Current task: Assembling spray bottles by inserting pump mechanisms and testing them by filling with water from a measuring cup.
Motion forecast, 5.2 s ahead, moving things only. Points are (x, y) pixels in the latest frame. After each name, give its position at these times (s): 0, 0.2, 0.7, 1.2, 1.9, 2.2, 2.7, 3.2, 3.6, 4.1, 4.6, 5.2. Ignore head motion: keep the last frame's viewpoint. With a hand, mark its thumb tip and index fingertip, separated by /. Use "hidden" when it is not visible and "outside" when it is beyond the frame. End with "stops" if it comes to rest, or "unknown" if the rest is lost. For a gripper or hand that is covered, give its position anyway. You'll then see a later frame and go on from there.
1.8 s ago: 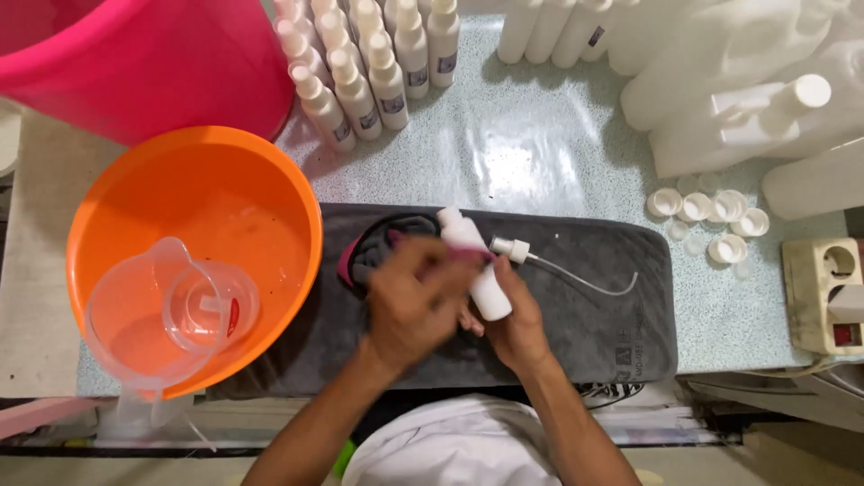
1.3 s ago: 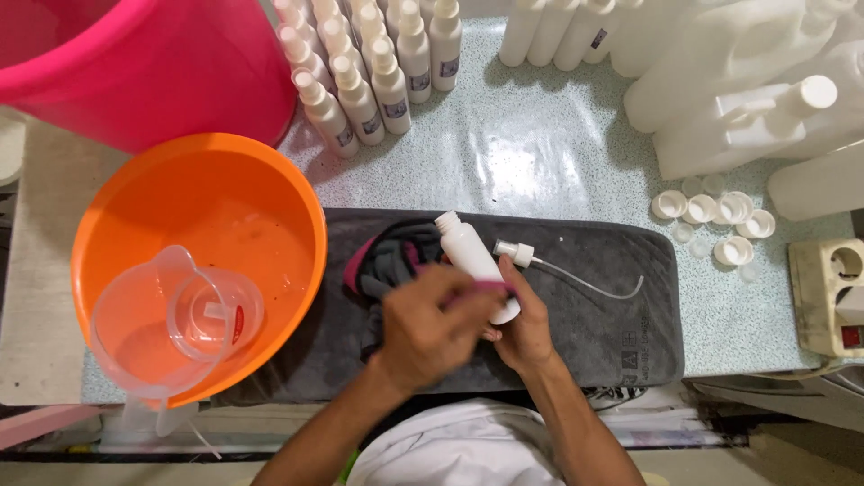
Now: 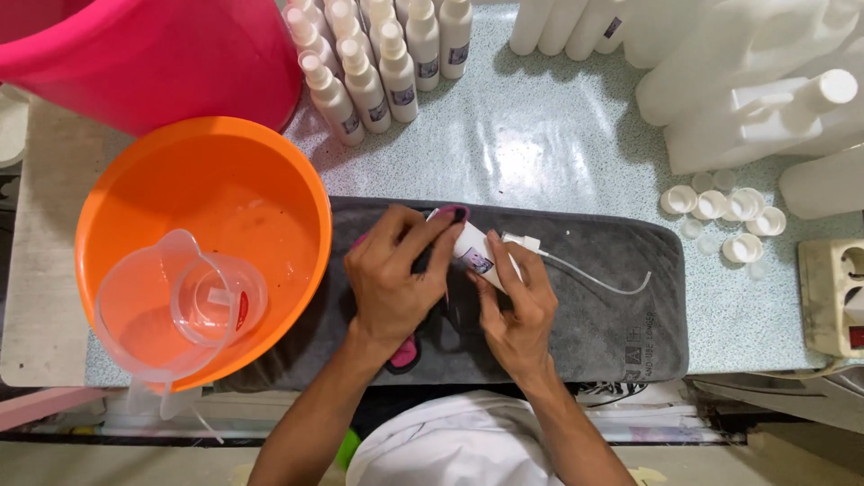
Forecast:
white plastic bottle with purple label: (478, 254) (480, 258) (487, 260) (477, 262) (467, 247) (478, 248) (475, 250) (478, 235) (485, 231) (481, 234) (486, 241) (481, 268)
pink and gray cloth: (432, 270) (428, 264) (374, 248) (433, 283) (422, 267) (427, 287) (369, 261) (397, 266) (393, 260) (394, 267) (389, 265) (418, 265)
left hand: (460, 224)/(453, 220) (464, 232)/(460, 228) (474, 237)/(467, 235) (436, 211)/(453, 221) (454, 231)/(456, 229) (433, 234)/(440, 236) (476, 220)/(470, 216) (508, 294)/(503, 289) (497, 286)/(493, 278) (496, 299)/(493, 289) (504, 293)/(498, 286) (454, 228)/(452, 234)
right hand: (473, 269)/(491, 235) (481, 274)/(488, 245) (493, 274)/(490, 254) (500, 270)/(468, 268) (477, 275)/(492, 237) (481, 275)/(483, 237) (478, 289)/(478, 240) (516, 257)/(481, 234) (507, 254)/(465, 240) (510, 254)/(454, 239) (512, 247)/(455, 245) (494, 276)/(468, 291)

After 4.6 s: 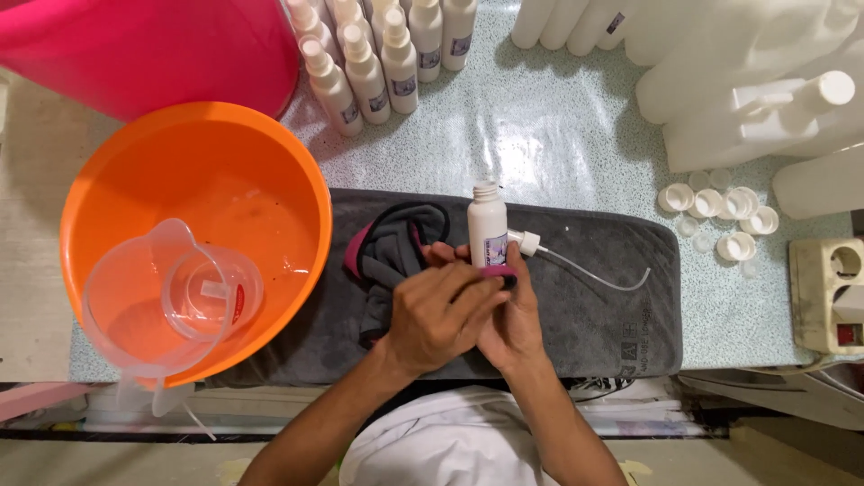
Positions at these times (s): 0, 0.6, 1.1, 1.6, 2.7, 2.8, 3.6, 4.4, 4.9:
white plastic bottle with purple label: (487, 236) (480, 264) (483, 255) (477, 266) (496, 255) (487, 268) (507, 256) (482, 283) (486, 281)
pink and gray cloth: (391, 259) (421, 260) (391, 261) (394, 244) (398, 278) (386, 255) (406, 278) (383, 248) (384, 251)
left hand: (508, 289)/(502, 282) (458, 223)/(456, 228) (492, 285)/(484, 281) (490, 263)/(480, 260) (515, 313)/(504, 309) (485, 269)/(483, 267) (504, 322)/(497, 323) (483, 256)/(476, 254) (482, 264)/(480, 261)
right hand: (513, 243)/(455, 241) (493, 272)/(467, 286) (505, 259)/(475, 251) (505, 261)/(467, 261) (521, 249)/(474, 225) (508, 251)/(458, 231) (534, 235)/(479, 225) (506, 245)/(466, 264) (498, 250)/(466, 274)

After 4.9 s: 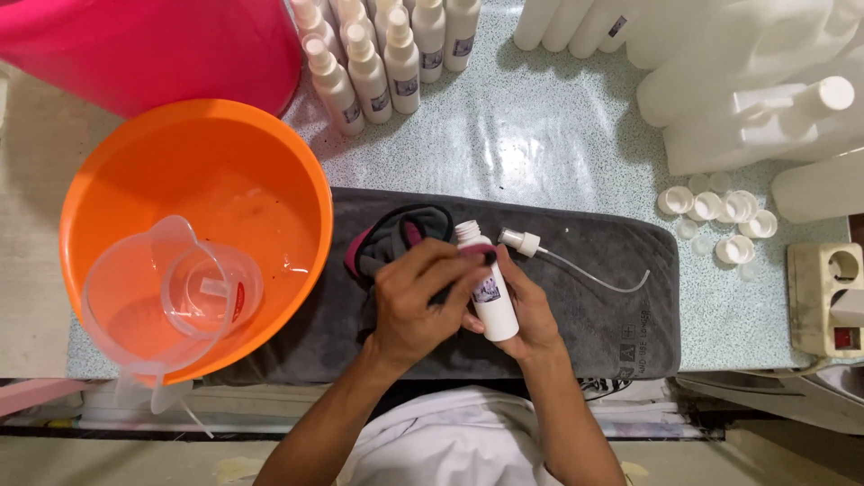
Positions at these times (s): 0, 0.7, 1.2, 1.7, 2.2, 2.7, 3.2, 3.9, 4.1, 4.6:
white plastic bottle with purple label: (487, 283) (480, 256) (502, 247) (503, 257) (517, 264) (495, 285) (491, 333) (516, 180) (497, 166) (484, 158)
pink and gray cloth: (387, 252) (401, 274) (402, 270) (402, 270) (413, 271) (422, 270) (405, 265) stops
left hand: (484, 266)/(483, 264) (506, 312)/(495, 309) (491, 299)/(489, 315) (472, 299)/(464, 309) (472, 323)/(464, 325) (438, 275)/(440, 267) (475, 279)/(491, 273) (499, 306)/(497, 296) (499, 310)/(495, 300) (494, 311)/(494, 301)
right hand: (500, 253)/(468, 277) (497, 238)/(450, 240) (533, 238)/(496, 222) (533, 246)/(492, 231) (507, 276)/(503, 242) (472, 290)/(492, 258) (486, 311)/(461, 324) (494, 202)/(500, 163) (483, 178)/(486, 147) (467, 177)/(470, 140)

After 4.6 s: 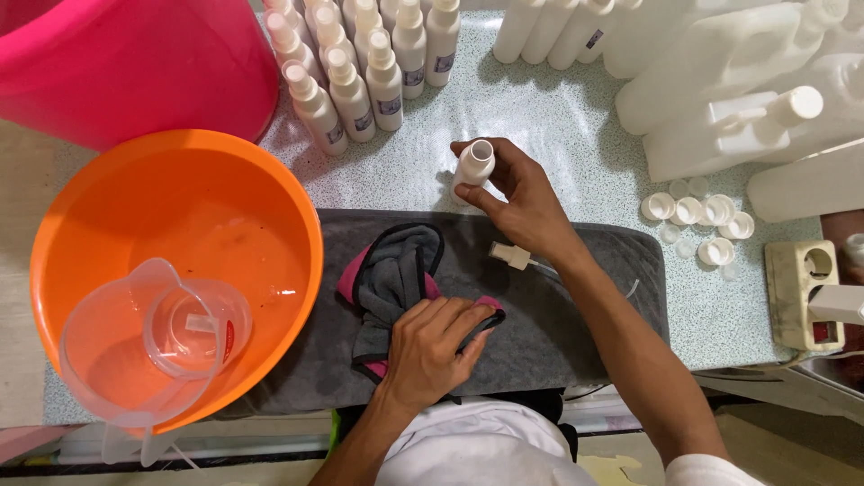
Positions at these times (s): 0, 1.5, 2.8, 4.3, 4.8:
white spray pump with dip tube: (521, 259) (499, 289) (484, 326) (528, 276) (528, 276)
small clear sprayer cap: (499, 251) (474, 286) hidden (462, 297) (474, 284)
left hand: (488, 323)/(488, 313) (506, 291)/(469, 276) (472, 284)/(457, 333) (456, 262)/(461, 295) (437, 266)/(465, 256)
right hand: (455, 190)/(456, 152) (492, 306)/(481, 275) (464, 337)/(459, 331) (457, 300)/(458, 280) (474, 297)/(480, 273)

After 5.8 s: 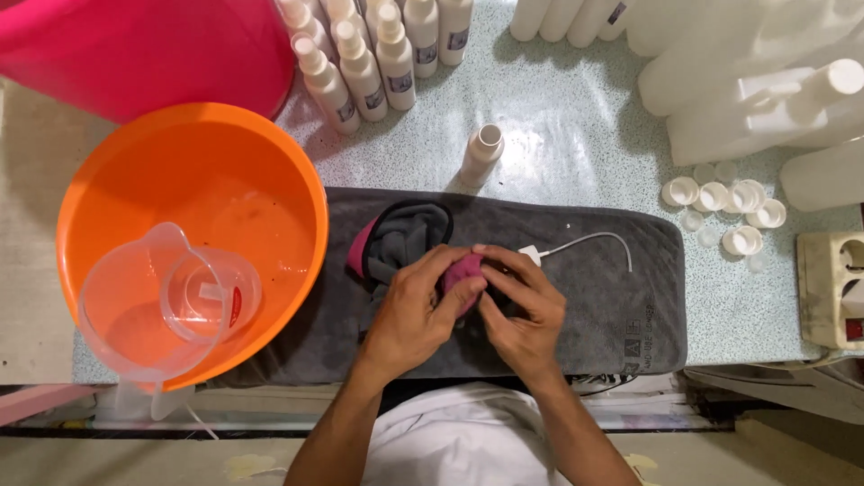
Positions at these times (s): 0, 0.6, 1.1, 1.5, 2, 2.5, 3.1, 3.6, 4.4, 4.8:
pink and gray cloth: (409, 261) (423, 263) (429, 273) (425, 264) (425, 266) (409, 263) (408, 271) (406, 261) (433, 285) (418, 288)
left hand: (477, 276)/(482, 258) (465, 280)/(472, 269) (447, 265)/(460, 262) (446, 266)/(458, 269) (477, 287)/(477, 274) (460, 254)/(469, 272) (454, 289)/(457, 311) (451, 249)/(427, 306) (420, 238)/(428, 292) (416, 237)/(434, 278)
right hand: (471, 282)/(475, 272) (484, 277)/(478, 263) (467, 289)/(470, 274) (462, 291)/(458, 292) (474, 291)/(487, 284) (467, 302)/(488, 279) (479, 307)/(466, 273) (456, 306)/(461, 308) (479, 289)/(486, 268) (446, 297)/(453, 273)

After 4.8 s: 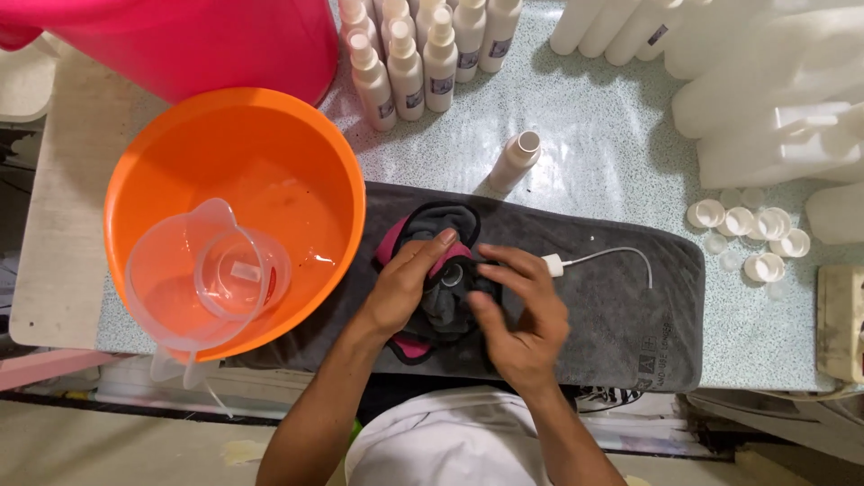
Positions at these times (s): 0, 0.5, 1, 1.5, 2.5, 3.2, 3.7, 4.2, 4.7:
pink and gray cloth: (439, 283) (440, 282) (440, 256) (445, 261) (442, 269) (440, 279) (440, 281) (443, 280) (452, 277)
small clear sprayer cap: (452, 274) (467, 272) (500, 268) hidden hidden (471, 257) (471, 261) (472, 264) (566, 206)
left hand: (441, 233)/(455, 275) (451, 230)/(451, 281) (482, 254)/(475, 281) (476, 251)/(477, 255) (467, 240)/(475, 254) (428, 239)/(451, 256) (458, 250)/(452, 261) (457, 247)/(464, 249) (455, 244)/(456, 258)
right hand: (472, 292)/(480, 270) (454, 280)/(465, 254) (487, 278)/(493, 245) (479, 273)/(485, 236) (469, 275)/(478, 249) (475, 267)/(483, 245) (473, 267)/(481, 249) (471, 272)/(504, 227) (568, 220)/(594, 172)

